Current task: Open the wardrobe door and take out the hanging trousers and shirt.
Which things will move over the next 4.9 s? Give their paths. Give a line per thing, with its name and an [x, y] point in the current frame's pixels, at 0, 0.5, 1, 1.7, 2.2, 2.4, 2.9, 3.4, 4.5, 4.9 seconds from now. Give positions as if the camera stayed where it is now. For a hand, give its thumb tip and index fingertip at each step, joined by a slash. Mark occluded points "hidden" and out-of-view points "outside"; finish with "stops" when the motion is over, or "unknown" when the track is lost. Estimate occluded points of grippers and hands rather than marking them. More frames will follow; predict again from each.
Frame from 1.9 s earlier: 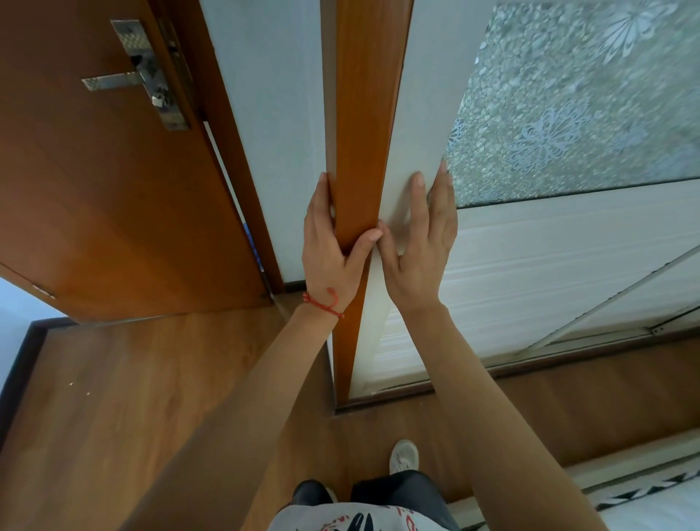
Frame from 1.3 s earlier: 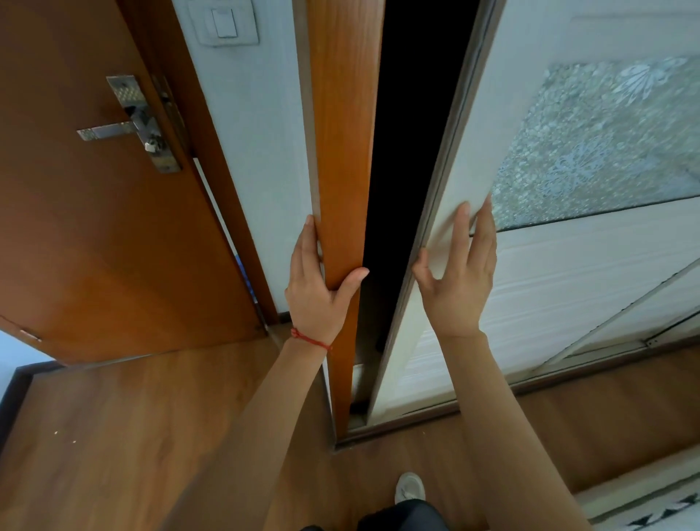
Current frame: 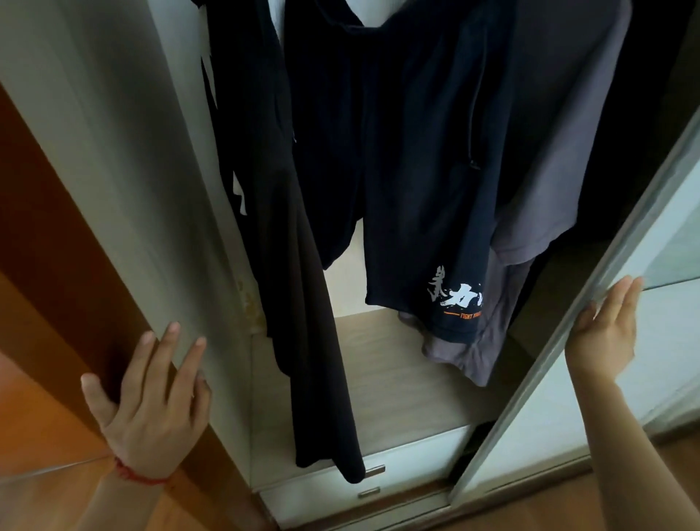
white sliding wardrobe door: [634, 339] [650, 341] [656, 475] stops
black drawstring trousers on purple hanger: [279, 219] [279, 219] [279, 219] [268, 171] [268, 162] [269, 156] [283, 136] [306, 193] [290, 369] [218, 498]
navy printed shorts on purple hanger: [399, 153] [399, 153] [399, 153] [401, 145] [374, 132] [368, 120] [371, 84] [403, 169] [385, 446] outside
left hand: [195, 366]/[196, 330] [191, 364]/[183, 326] [241, 292]/[228, 261] outside outside outside outside outside [298, 239]/[305, 252] [274, 346]/[262, 385]
right hand: [596, 304]/[628, 280] [629, 294]/[662, 271] [546, 158]/[559, 128] outside outside outside outside [449, 29]/[441, 68] [505, 371]/[475, 415] unknown

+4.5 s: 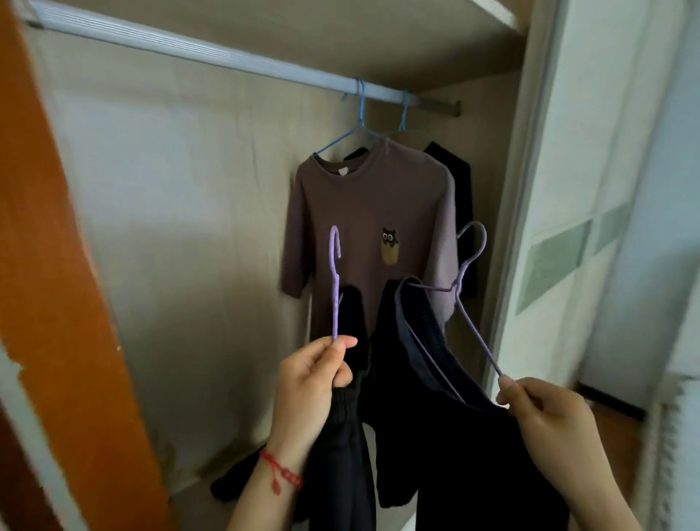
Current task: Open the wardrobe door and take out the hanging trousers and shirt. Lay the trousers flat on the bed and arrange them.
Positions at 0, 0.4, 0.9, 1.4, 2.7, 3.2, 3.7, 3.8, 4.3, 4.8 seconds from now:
black drawstring trousers on purple hanger: [334, 460] outside outside hidden hidden hidden hidden hidden hidden hidden
navy printed shorts on purple hanger: [459, 460] outside hidden hidden hidden hidden hidden hidden hidden hidden
left hand: [342, 334]/[358, 341] [386, 406]/[410, 424] outside unknown
right hand: [497, 377]/[495, 412] outside unknown

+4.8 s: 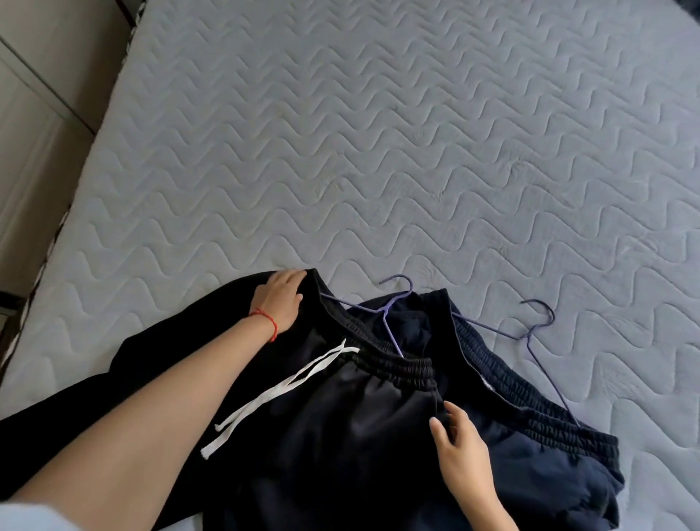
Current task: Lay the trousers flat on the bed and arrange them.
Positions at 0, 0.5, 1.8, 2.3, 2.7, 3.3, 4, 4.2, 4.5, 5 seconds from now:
black drawstring trousers on purple hanger: [262, 427] [270, 453] hidden hidden hidden outside [150, 337] [171, 324] [194, 333] [173, 350]
left hand: [299, 291]/[303, 267] [280, 310]/[271, 297] unknown
right hand: [430, 419]/[442, 400] [418, 400]/[419, 409] unknown

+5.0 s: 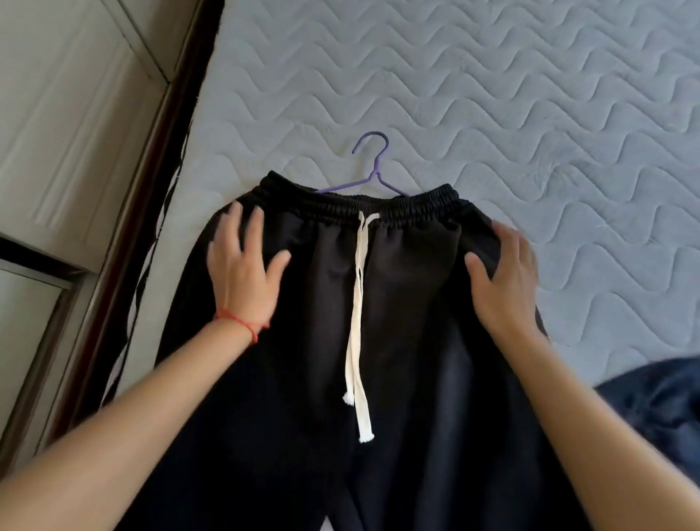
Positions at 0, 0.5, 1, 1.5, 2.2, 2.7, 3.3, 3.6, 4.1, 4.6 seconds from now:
black drawstring trousers on purple hanger: [355, 400] [352, 427] [345, 442] [350, 479] [345, 509] [331, 515] [333, 521] [339, 526] [358, 515] [641, 429]
left hand: [285, 250]/[258, 212] [249, 444]/[237, 405] outside outside outside outside outside outside outside outside
right hand: [469, 254]/[490, 222] [466, 463]/[477, 433] outside/[608, 529] outside outside outside outside outside outside outside

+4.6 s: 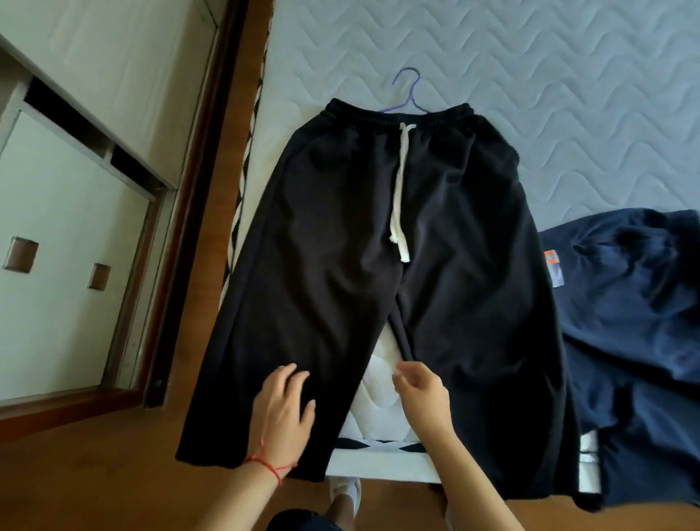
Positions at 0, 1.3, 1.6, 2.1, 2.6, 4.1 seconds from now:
navy printed shorts on purple hanger: [634, 350] [623, 372] [647, 366] [653, 312] [619, 277] [665, 252]
left hand: [311, 413]/[306, 383] [660, 228]/[640, 213] [673, 210]/[651, 206] [584, 149]/[560, 150] [549, 138]/[528, 141] [631, 348]/[613, 336]
right hand: [400, 372]/[397, 362] outside outside outside outside outside

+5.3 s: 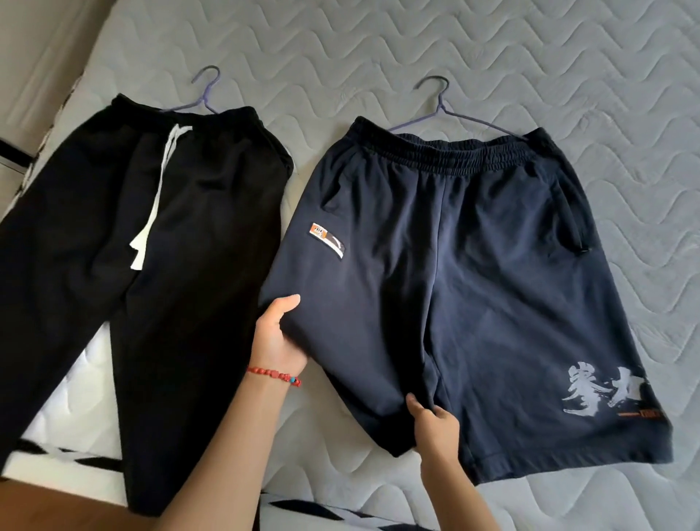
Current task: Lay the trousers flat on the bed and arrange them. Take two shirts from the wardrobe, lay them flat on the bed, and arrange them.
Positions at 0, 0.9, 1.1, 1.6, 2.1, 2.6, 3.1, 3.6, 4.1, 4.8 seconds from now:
navy printed shorts on purple hanger: [448, 290] [441, 291] [444, 298] [403, 305] [403, 305] [403, 305] hidden hidden hidden hidden
left hand: [308, 294]/[319, 278] [223, 372]/[216, 384] [239, 380]/[236, 403] [155, 462]/[156, 470] outside outside outside outside outside unknown
right hand: [405, 396]/[406, 412] [452, 423]/[436, 451] [492, 437]/[476, 452] [418, 487]/[407, 487] outside outside outside outside outside unknown

